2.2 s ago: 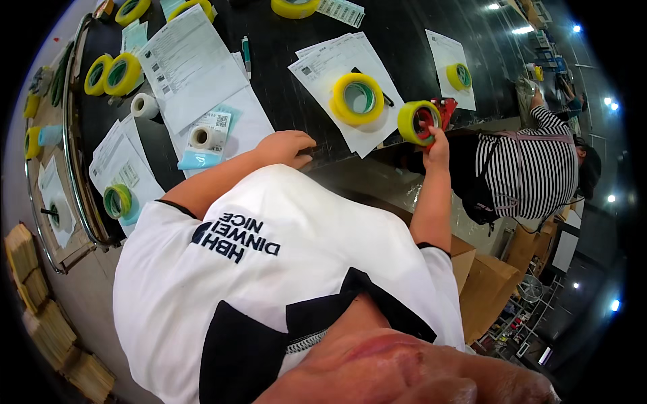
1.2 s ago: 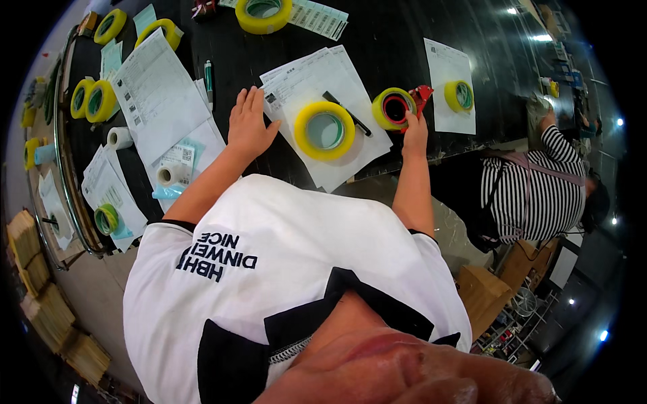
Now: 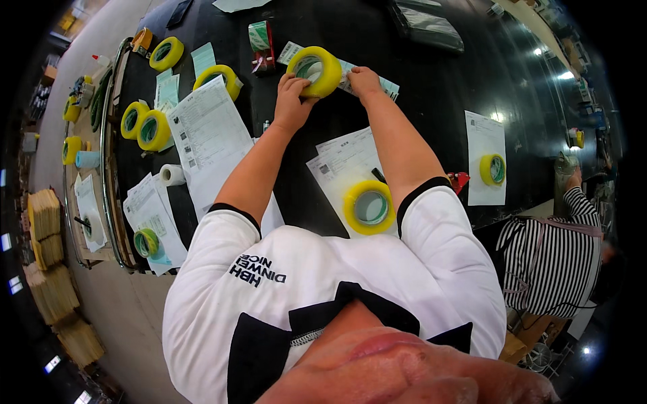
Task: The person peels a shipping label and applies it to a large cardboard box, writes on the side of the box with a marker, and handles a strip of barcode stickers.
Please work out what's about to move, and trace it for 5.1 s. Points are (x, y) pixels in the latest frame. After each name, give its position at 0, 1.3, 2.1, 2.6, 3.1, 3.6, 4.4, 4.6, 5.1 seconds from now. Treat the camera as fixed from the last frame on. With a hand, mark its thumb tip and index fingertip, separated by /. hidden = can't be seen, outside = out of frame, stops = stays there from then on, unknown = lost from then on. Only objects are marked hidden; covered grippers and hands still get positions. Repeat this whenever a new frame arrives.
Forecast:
white shipping label: hidden (388, 190) (358, 332) (314, 390) (319, 393) (334, 379) (335, 402) outside outside
left hand: (313, 99)/(310, 84) (366, 175)/(374, 151) (358, 324)/(377, 313) (324, 385)/(340, 379) (338, 395)/(355, 391) (353, 384)/(366, 380) outside/(347, 401) outside outside
right hand: (347, 73)/(350, 71) (396, 221)/(400, 207) (370, 330)/(375, 321) (318, 392)/(323, 385) (331, 399)/(338, 394) (351, 389)/(356, 383) outside/(354, 398) outside outside

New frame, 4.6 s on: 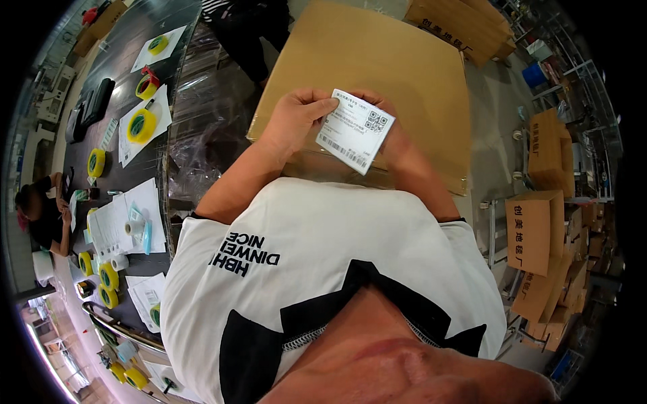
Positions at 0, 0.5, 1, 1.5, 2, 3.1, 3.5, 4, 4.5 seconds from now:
white shipping label: (355, 130) (377, 96) (381, 105) (381, 103) (380, 107) (388, 105) (378, 109) stops
light blue label backing paper: hidden (408, 106) (423, 165) (405, 146) (402, 144) (422, 133) (343, 149) (227, 248) hidden
left hand: (333, 101)/(335, 102) (347, 90)/(345, 88) (367, 88)/(365, 90) (363, 89)/(358, 90) (369, 97)/(360, 90) (387, 127)/(381, 97) (351, 154)/(344, 124) (216, 242)/(222, 243) (212, 266)/(218, 265)
right hand: (348, 104)/(337, 95) (428, 122)/(427, 118) (433, 139)/(431, 135) (404, 118)/(404, 109) (393, 121)/(395, 102) (403, 117)/(400, 98) (340, 117)/(330, 112) (248, 173)/(244, 168) (199, 195)/(195, 189)

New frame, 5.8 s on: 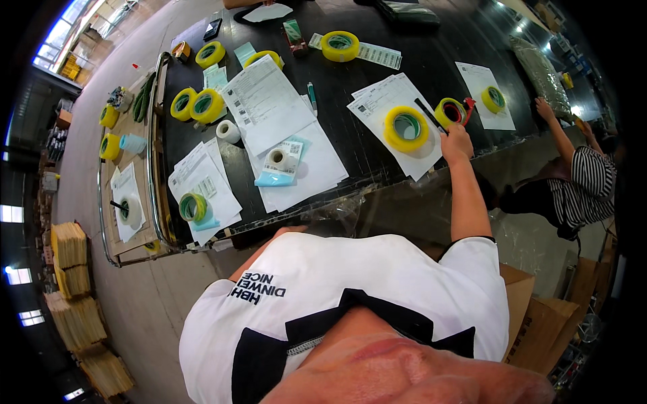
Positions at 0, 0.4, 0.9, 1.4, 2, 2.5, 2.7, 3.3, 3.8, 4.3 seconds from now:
black marker: (431, 116) (467, 149) (433, 282) outside outside outside outside (393, 379) (387, 376) (391, 396)
black marker cap: (420, 104) (432, 193) (424, 321) outside outside (438, 402) (439, 402) (385, 369) (378, 365) (370, 328)
large cardboard box: (516, 298) (516, 298) (516, 298) (516, 298) (441, 350) (425, 356) (411, 372) stops
left hand: (304, 241)/(304, 237) (310, 239)/(312, 236) (336, 240)/(329, 240) (405, 254)/(415, 252) (423, 249)/(413, 238) (342, 274)/(333, 274) (343, 277)/(336, 280) (378, 324)/(378, 319) (372, 363)/(373, 352) (368, 332)/(369, 325)
right hand: (443, 134)/(449, 130) (466, 167)/(472, 164) (427, 302)/(431, 296) outside outside outside outside (408, 394)/(403, 387) (385, 378)/(383, 377) (390, 390)/(396, 388)

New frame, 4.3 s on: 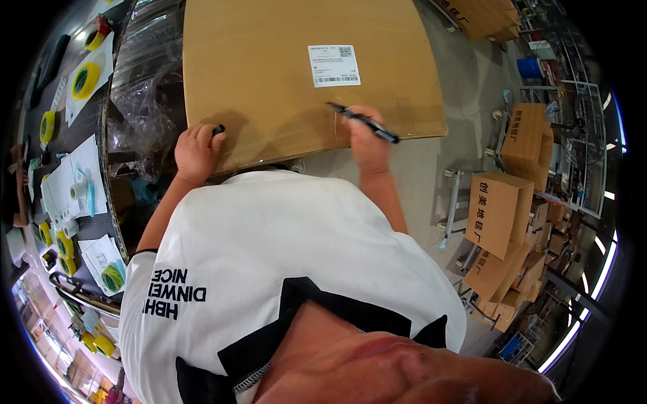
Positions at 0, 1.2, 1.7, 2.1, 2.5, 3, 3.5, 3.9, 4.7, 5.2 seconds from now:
black marker: (365, 121) (302, 140) (312, 140) (324, 134) (320, 136) (320, 135) (327, 136) stops
right hand: (352, 121)/(353, 111) (283, 139)/(287, 135) (288, 141)/(292, 137) (303, 134)/(306, 130) (301, 132)/(305, 129) (302, 133)/(305, 128) (307, 130)/(311, 127) (307, 135)/(310, 131) stops

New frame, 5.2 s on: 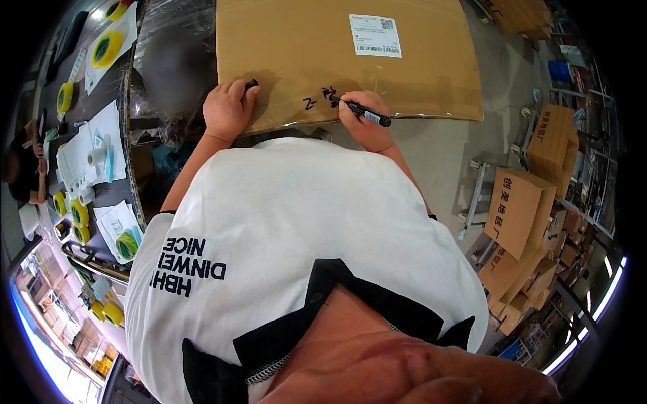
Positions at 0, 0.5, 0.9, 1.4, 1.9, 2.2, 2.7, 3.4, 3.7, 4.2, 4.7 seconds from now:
black marker: (363, 111) (377, 107) (380, 108) (380, 110) (387, 103) (393, 103) (397, 104) (399, 107) (400, 105) (411, 108) (410, 108)
right hand: (345, 107)/(349, 103) (356, 101)/(361, 97) (358, 104)/(362, 103) (360, 104)/(363, 101) (370, 96)/(373, 93) (372, 96)/(375, 96) (376, 97)/(380, 95) (377, 101)/(381, 99) (381, 101)/(384, 99) (389, 100)/(392, 97) (390, 100)/(393, 97)

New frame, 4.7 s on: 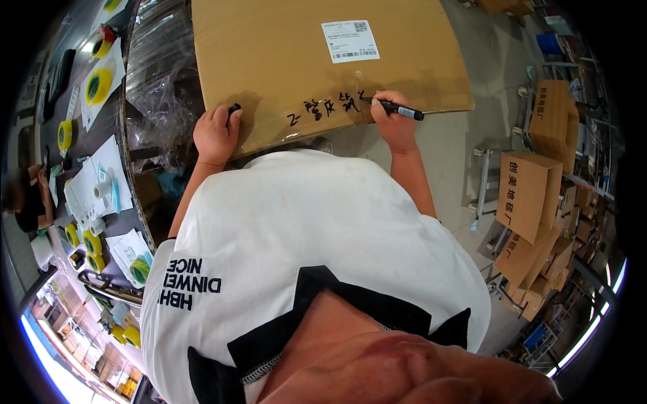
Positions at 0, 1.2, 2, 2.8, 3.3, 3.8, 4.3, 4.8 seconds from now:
black marker: (395, 108) (399, 111) (414, 107) (423, 105) (426, 106) (429, 107) (445, 109) (412, 70)
left hand: (239, 111)/(231, 110) (239, 111)/(230, 112) (239, 111)/(231, 109) (236, 110)/(229, 108) (236, 111)/(229, 109) (237, 112)/(229, 110) (237, 111)/(229, 109) (250, 108)/(242, 97)
right hand: (375, 102)/(377, 99) (378, 109)/(381, 107) (392, 102)/(395, 100) (403, 98)/(405, 97) (406, 99)/(408, 98) (409, 102)/(411, 101) (428, 101)/(429, 100) (394, 69)/(395, 59)

